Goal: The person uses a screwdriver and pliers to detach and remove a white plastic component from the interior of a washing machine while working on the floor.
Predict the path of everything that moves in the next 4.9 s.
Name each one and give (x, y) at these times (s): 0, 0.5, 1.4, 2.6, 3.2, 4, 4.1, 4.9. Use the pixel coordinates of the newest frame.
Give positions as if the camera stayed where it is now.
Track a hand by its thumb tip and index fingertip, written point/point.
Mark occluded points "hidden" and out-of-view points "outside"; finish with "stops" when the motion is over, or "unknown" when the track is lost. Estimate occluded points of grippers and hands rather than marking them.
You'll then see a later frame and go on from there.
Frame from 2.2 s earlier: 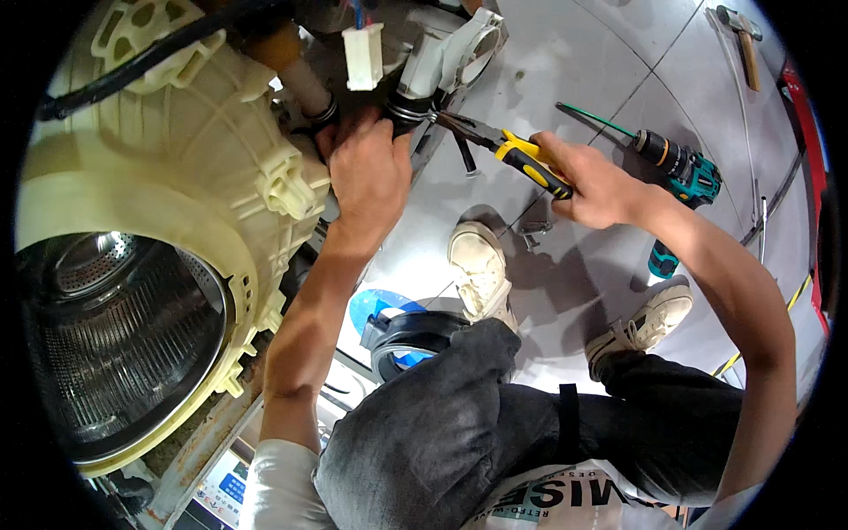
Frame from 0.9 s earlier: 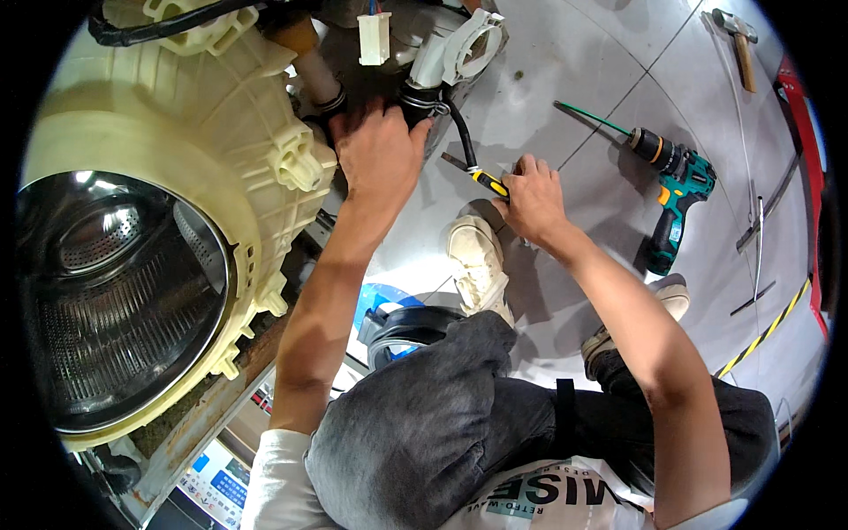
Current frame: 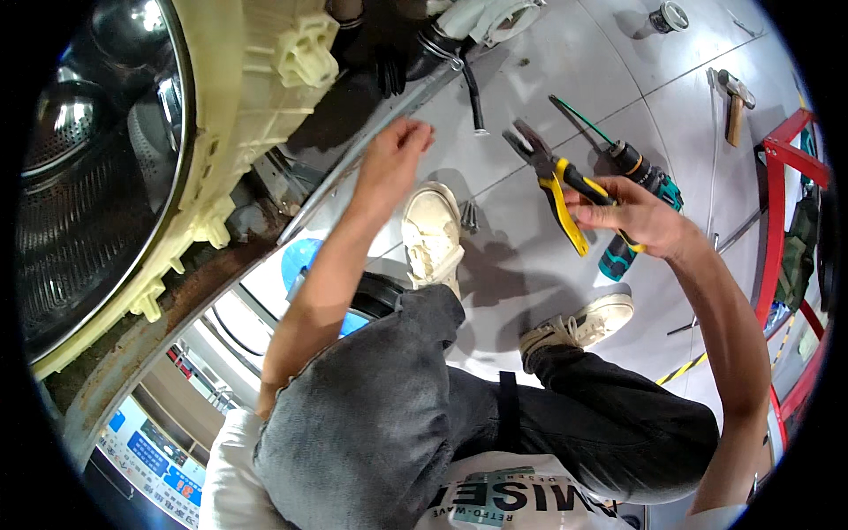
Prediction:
yellow and black pliers: (558, 176) (527, 116) (498, 115) (490, 113) (488, 113) (479, 119) (477, 119) (486, 114)
left hand: (426, 128)/(432, 133) (445, 90)/(454, 97) (432, 76)/(444, 74) (460, 81)/(457, 80) (455, 77)/(453, 78) (412, 66)/(397, 67) (408, 59)/(391, 56) (416, 32)/(396, 22)
right hand: (577, 216)/(568, 204) (525, 162)/(539, 168) (508, 154)/(521, 128) (494, 156)/(508, 131) (485, 153)/(509, 141) (497, 160)/(508, 147) (496, 162)/(507, 147) (505, 162)/(510, 142)

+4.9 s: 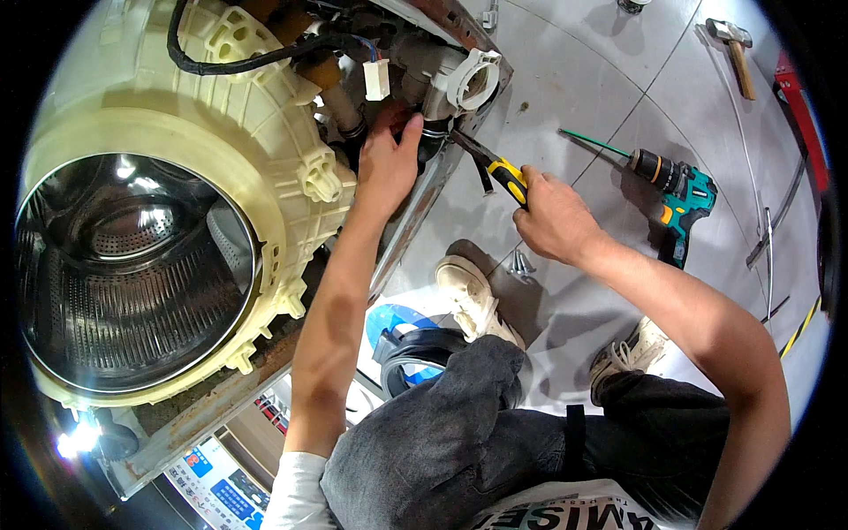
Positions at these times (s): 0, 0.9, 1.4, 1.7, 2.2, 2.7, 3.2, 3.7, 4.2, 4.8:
black rubber bellows hose: (429, 140) (429, 143) (429, 144) (429, 144) (429, 143) (426, 137) (423, 136) (428, 135) (436, 129) (444, 125)
left hand: (418, 119)/(404, 111) (422, 111)/(419, 107) (424, 108)/(422, 101) (422, 108)/(421, 103) (422, 107)/(421, 102) (438, 144)/(422, 113) (440, 147)/(417, 111) (445, 147)/(419, 113) (448, 142)/(426, 112) (445, 140)/(428, 113)
right hand: (528, 210)/(532, 189) (527, 205)/(526, 172) (529, 208)/(528, 167) (531, 206)/(530, 171) (526, 206)/(526, 173) (531, 200)/(533, 169) (537, 200)/(535, 169) (532, 206)/(538, 177) (539, 210)/(528, 169) (549, 201)/(532, 162)

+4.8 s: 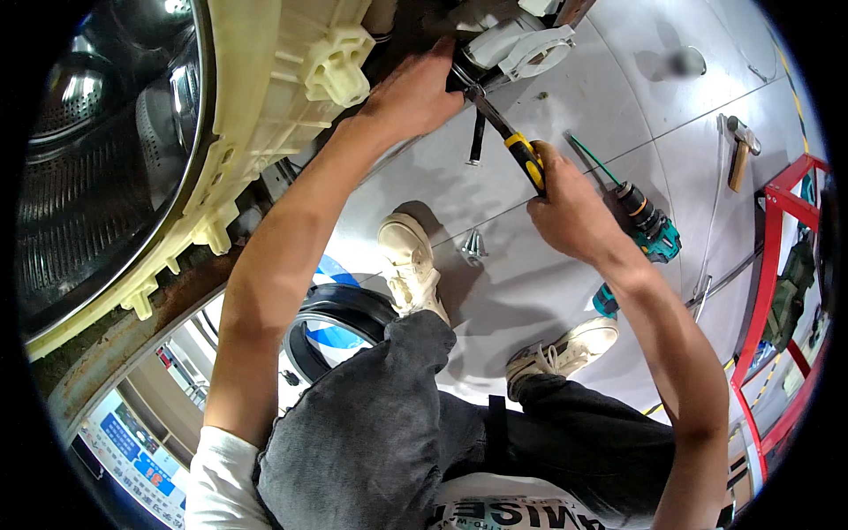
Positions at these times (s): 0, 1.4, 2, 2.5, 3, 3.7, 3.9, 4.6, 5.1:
right hand: (544, 196)/(537, 151) (526, 194)/(529, 169) (524, 199)/(525, 185) (541, 205)/(542, 155) (536, 197)/(535, 142) (531, 189)/(530, 137) (533, 189)/(533, 138) (533, 190)/(532, 159) (537, 194)/(537, 174)

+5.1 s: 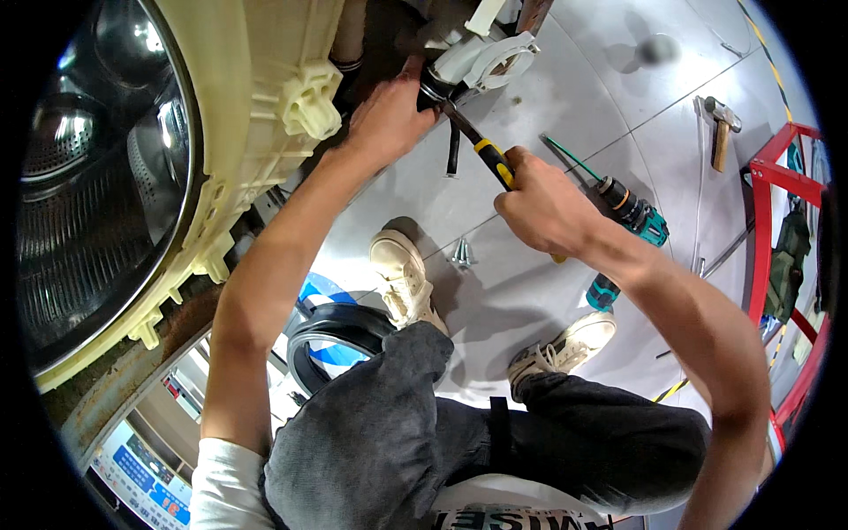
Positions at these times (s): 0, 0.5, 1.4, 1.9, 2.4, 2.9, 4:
yellow and black pliers: (488, 151) (493, 154) (485, 149) (504, 140) (522, 161) (503, 150) (493, 147)
left hand: (432, 111)/(416, 63) (430, 111)/(425, 68) (429, 109)/(422, 68) (432, 117)/(427, 81) (432, 114)/(426, 76) stops
right hand: (514, 199)/(514, 180) (516, 195)/(513, 168) (521, 196)/(517, 178) (528, 169)/(515, 141) (551, 207)/(540, 166) (526, 193)/(520, 140) (513, 186)/(513, 146)

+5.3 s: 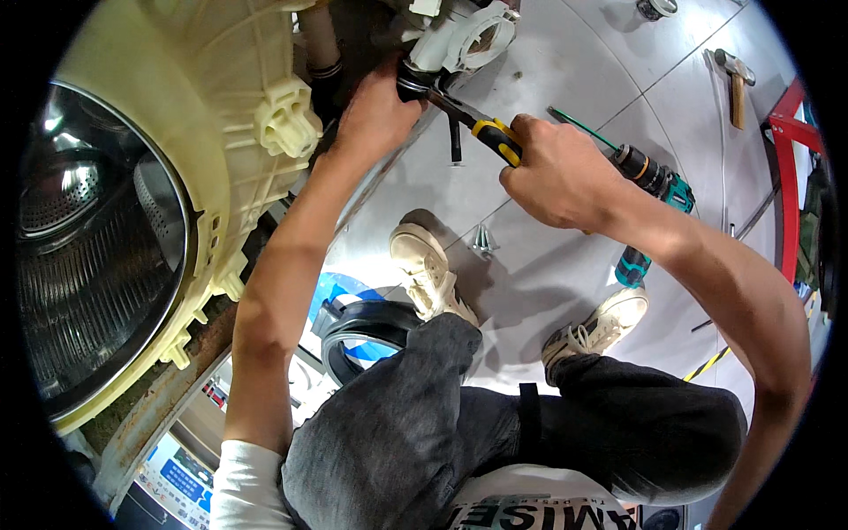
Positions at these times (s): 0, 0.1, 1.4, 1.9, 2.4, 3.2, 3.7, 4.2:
yellow and black pliers: (488, 131) (489, 132) (508, 146) (497, 130) stops
black rubber bellows hose: (411, 83) (410, 83) (417, 103) (413, 103) (413, 105) (413, 103) (409, 99) (406, 78)
left hand: (426, 98)/(410, 56) (425, 97)/(411, 56) (432, 60)/(419, 66) (428, 58)/(418, 69) (431, 58)/(421, 66) (431, 60)/(421, 66) (438, 66)/(421, 63) (446, 71)/(422, 59)
right hand: (523, 171)/(531, 156) (524, 170)/(531, 155) (526, 183)/(526, 148) (515, 164)/(516, 125) stops

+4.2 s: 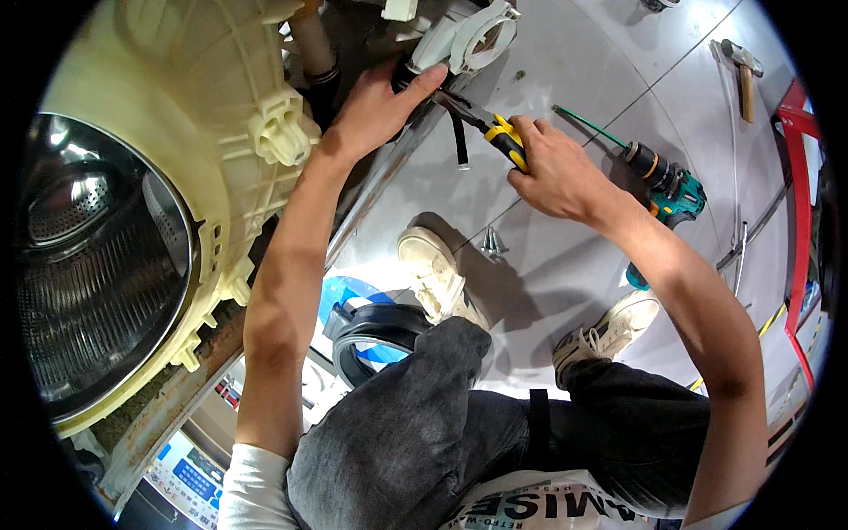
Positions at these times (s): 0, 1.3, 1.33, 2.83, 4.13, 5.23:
right hand: (522, 167)/(520, 131) (501, 163)/(506, 141) (498, 162)/(506, 144) (515, 159)/(519, 133) stops

